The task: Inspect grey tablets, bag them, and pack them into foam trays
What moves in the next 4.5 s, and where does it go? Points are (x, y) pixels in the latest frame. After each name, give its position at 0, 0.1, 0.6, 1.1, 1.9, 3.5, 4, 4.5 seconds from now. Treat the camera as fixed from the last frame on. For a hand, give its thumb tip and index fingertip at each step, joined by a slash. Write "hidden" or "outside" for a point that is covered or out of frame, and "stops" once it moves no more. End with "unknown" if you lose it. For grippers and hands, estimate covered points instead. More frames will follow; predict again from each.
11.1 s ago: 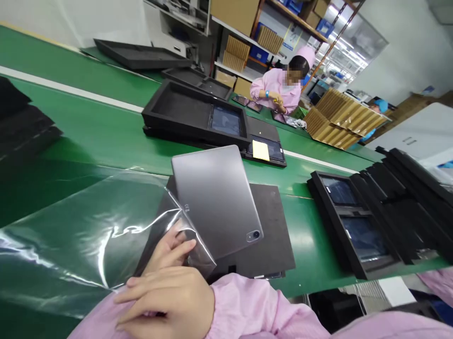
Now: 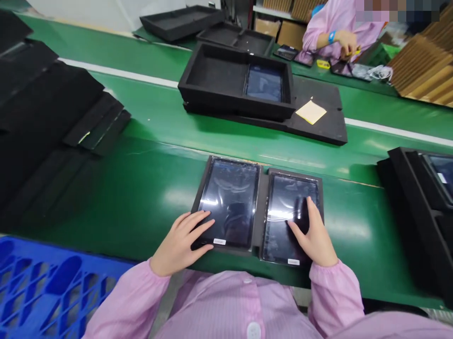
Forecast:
clear screen film with label: (290, 218) (290, 218) (290, 218) (290, 218) (290, 218) (294, 219) (298, 280) (268, 210)
left hand: (208, 239)/(215, 222) (212, 239)/(220, 229) (203, 227)/(192, 199) (200, 235)/(190, 203) (191, 225)/(190, 203) (268, 235)/(262, 203) (271, 236)/(259, 196) (276, 236)/(255, 194)
right hand: (289, 218)/(304, 195) (288, 217)/(303, 195) (254, 188)/(258, 171) (247, 188)/(246, 194) (240, 171)/(254, 166) (311, 188)/(307, 190) outside (286, 172)/(285, 151)

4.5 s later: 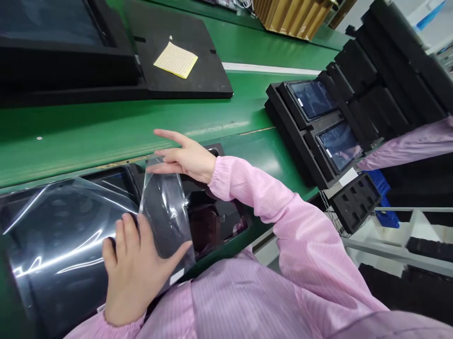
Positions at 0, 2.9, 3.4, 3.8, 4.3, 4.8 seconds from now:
grey tablet with dark screen: (71, 254) (75, 249) (64, 244) (50, 272) hidden hidden
grey tablet with dark screen: (205, 212) (116, 216) (73, 225) (30, 232) hidden hidden
clear screen film with label: (71, 256) (70, 254) (58, 249) (52, 296) hidden hidden
right hand: (164, 158)/(154, 129) (87, 226)/(111, 215) (113, 207)/(133, 188) (87, 241)/(149, 206) unknown

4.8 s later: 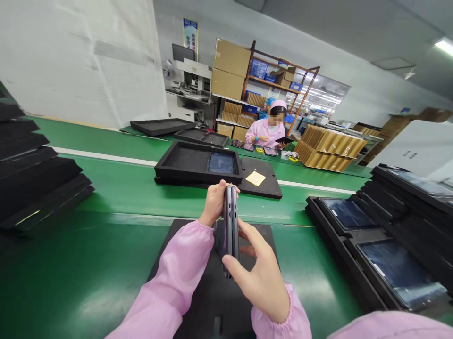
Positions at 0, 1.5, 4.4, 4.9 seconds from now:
grey tablet with dark screen: (228, 232) (229, 228) hidden (237, 235)
grey tablet with dark screen: (235, 232) (239, 228) hidden (248, 237)
right hand: (227, 258)/(230, 220) (236, 246)/(235, 214) unknown

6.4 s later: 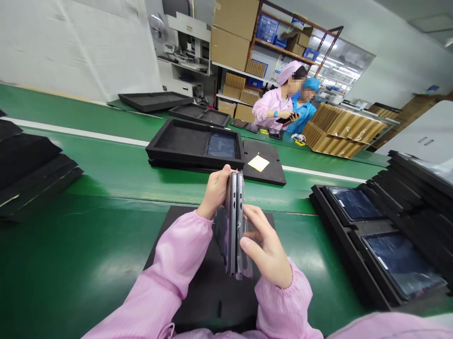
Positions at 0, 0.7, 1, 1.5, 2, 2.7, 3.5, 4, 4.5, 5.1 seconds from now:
grey tablet with dark screen: (228, 222) (227, 222) (230, 226) (240, 243) (243, 249) (248, 223) (249, 218) (249, 215) (246, 212) (246, 210)
grey tablet with dark screen: (240, 223) (239, 223) (242, 226) (255, 239) (257, 243) (270, 226) (270, 221) (271, 218) (264, 213) (262, 210)
clear screen film with label: (222, 226) (221, 226) (222, 228) (233, 238) (237, 241) (245, 223) (246, 219) (247, 217) (243, 214) (243, 212)
left hand: (232, 158)/(241, 184) (231, 159)/(239, 183) (235, 162)/(241, 186) (249, 180)/(253, 201) (257, 185)/(258, 208) (254, 173)/(261, 183) (255, 170)/(260, 179) (253, 171)/(260, 180) (244, 165)/(252, 177) (241, 163)/(248, 175)
right hand: (237, 239)/(232, 202) (237, 240)/(232, 206) (230, 251)/(231, 212) (234, 246)/(234, 228) (236, 252)/(235, 220) (273, 204)/(250, 201) (270, 218)/(249, 200) (271, 217)/(251, 202) (265, 226)/(248, 195) (266, 229)/(246, 195)

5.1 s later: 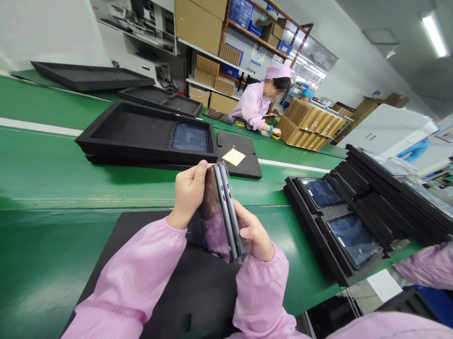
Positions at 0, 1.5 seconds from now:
grey tablet with dark screen: (214, 213) (206, 238)
grey tablet with dark screen: (232, 211) (235, 235)
clear screen film with label: (211, 215) (204, 238)
left hand: (207, 159)/(217, 172) (187, 181)/(194, 193)
right hand: (236, 232)/(215, 194) (209, 275)/(207, 239)

